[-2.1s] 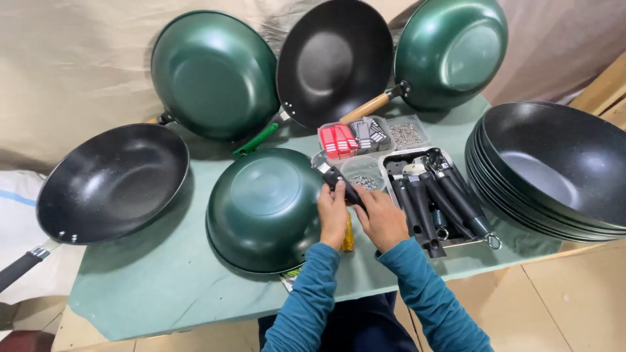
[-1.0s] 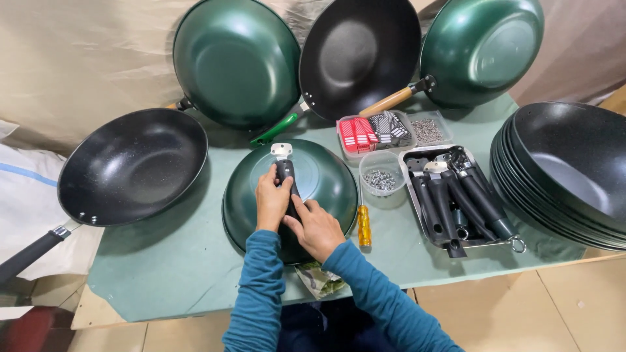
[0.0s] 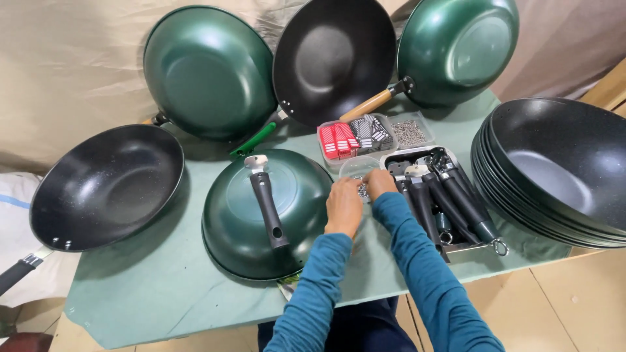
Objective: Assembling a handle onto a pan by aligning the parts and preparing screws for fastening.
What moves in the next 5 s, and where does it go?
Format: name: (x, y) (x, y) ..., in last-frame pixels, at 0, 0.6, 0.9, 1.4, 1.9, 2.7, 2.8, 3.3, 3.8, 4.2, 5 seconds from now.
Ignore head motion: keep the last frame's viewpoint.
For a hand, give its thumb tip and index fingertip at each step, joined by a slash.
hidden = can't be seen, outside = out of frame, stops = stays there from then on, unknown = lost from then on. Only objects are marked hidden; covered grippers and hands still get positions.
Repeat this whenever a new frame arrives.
left hand: (356, 190)/(361, 184) (353, 178)/(356, 183) (352, 177)/(356, 183) (352, 178)/(355, 184) (357, 170)/(355, 169) (354, 177)/(356, 185) (355, 177)/(358, 184) (357, 177)/(359, 183) (351, 188)/(349, 182) (330, 201)/(325, 193) (270, 291)/(279, 290)
right hand: (367, 183)/(364, 183) (366, 180)/(365, 181) (365, 178)/(365, 180) (365, 180)/(362, 182) (365, 175)/(366, 176) (365, 182)/(363, 176) (364, 181)/(363, 175) (369, 177)/(366, 172) (355, 183)/(351, 178) (326, 186)/(322, 182) (260, 225)/(294, 235)

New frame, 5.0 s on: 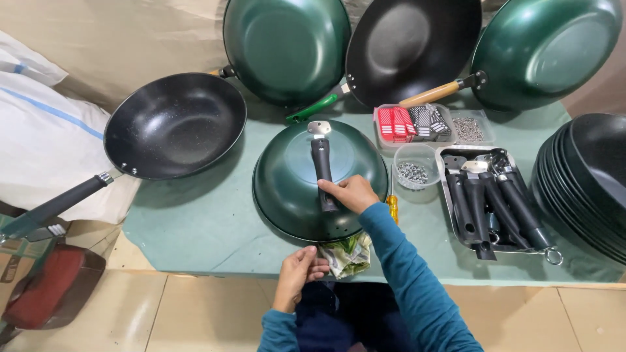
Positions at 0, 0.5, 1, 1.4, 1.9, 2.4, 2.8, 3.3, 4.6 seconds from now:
black pan handle with metal bracket: (324, 168) (351, 206) (364, 293) (361, 293) stops
left hand: (313, 247)/(317, 250) (319, 238)/(314, 240) (333, 234)/(349, 236) (327, 235)/(348, 233) (343, 236)/(350, 239) (344, 233)/(349, 235) stops
right hand: (319, 183)/(350, 198) (358, 226)/(370, 242) (376, 330)/(392, 343) (369, 327)/(381, 339) (371, 327)/(387, 340) (372, 321)/(382, 339) (373, 319)/(386, 337) (371, 318)/(386, 335) (366, 320)/(378, 337)

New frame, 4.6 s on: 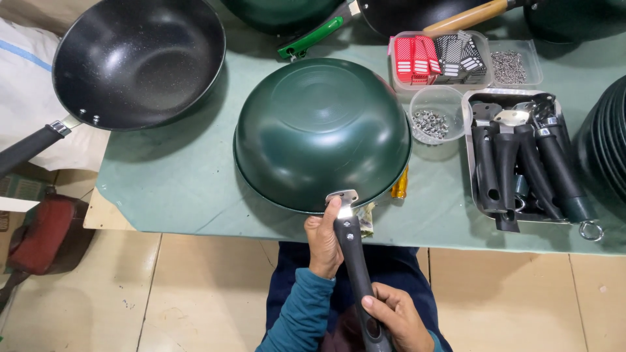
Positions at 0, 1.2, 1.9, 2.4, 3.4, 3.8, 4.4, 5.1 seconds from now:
small silver screw and nut: hidden hidden (393, 261) (389, 224) hidden hidden hidden hidden
left hand: (337, 199)/(348, 197) (338, 199)/(351, 202) (337, 199)/(351, 198) (343, 194)/(343, 189) (342, 186)/(344, 181) (342, 188)/(343, 181) (341, 191)/(344, 185) (341, 188)/(350, 183)
right hand: (362, 297)/(374, 314) (363, 295)/(377, 311) (397, 245)/(380, 242) (392, 229)/(389, 196) (355, 198)/(359, 191) (346, 198)/(349, 186) (348, 187)/(340, 182) (374, 200)/(368, 197)

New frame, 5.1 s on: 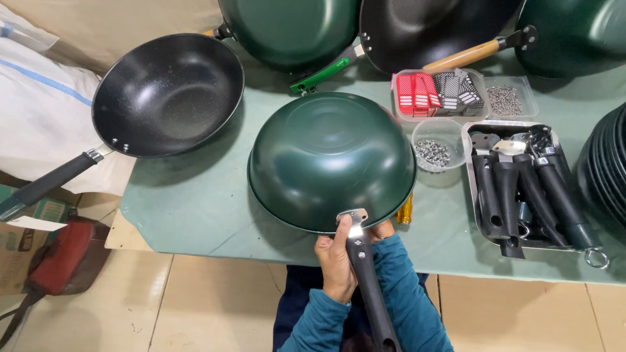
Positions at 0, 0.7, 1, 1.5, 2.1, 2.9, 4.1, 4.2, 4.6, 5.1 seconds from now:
black pan handle with metal bracket: (369, 286) (367, 289) (366, 288) (370, 289) (367, 283) (363, 269) (368, 269) stops
green pan body: (332, 161) (330, 164) (329, 164) (330, 166) (328, 163) (328, 151) stops
left hand: (347, 217)/(355, 213) (346, 219)/(354, 214) (345, 220)/(355, 216) (349, 223)/(359, 218) (351, 215)/(354, 212) (347, 206)/(348, 205) (349, 201)/(351, 204) (350, 202)/(351, 204) (346, 201)/(350, 207) (345, 199)/(350, 201)
right hand: (380, 229)/(374, 226) (359, 222)/(357, 221) (361, 232)/(366, 228) (364, 232)/(364, 227) (364, 230)/(365, 205) (396, 224)/(383, 208) (351, 200)/(346, 190) (351, 199)/(345, 191) stops

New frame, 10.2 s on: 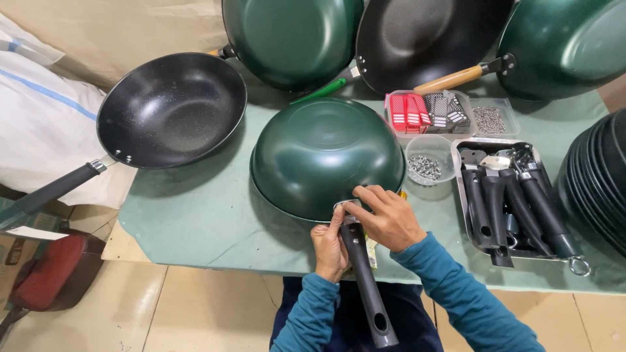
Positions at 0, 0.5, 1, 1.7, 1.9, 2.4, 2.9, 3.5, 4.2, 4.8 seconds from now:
black pan handle with metal bracket: (365, 275) (364, 275) (362, 276) (353, 281) (350, 284) (351, 283) (351, 283) (337, 250) stops
left hand: (343, 209)/(346, 212) (340, 214)/(345, 217) (341, 211)/(345, 213) (336, 221)/(339, 223) (334, 219)/(333, 217) (332, 237)/(319, 218) (345, 242)/(322, 217) (429, 161)/(432, 162) (418, 148)/(419, 156) (419, 145)/(422, 152)
right hand: (353, 208)/(348, 206) (350, 206)/(348, 203) (351, 206)/(345, 205) (346, 220)/(342, 216) (344, 223)/(338, 219) (347, 222)/(343, 221) (351, 223)/(346, 221) (445, 156)/(443, 155) (433, 152)/(432, 156) (430, 155)/(433, 153)

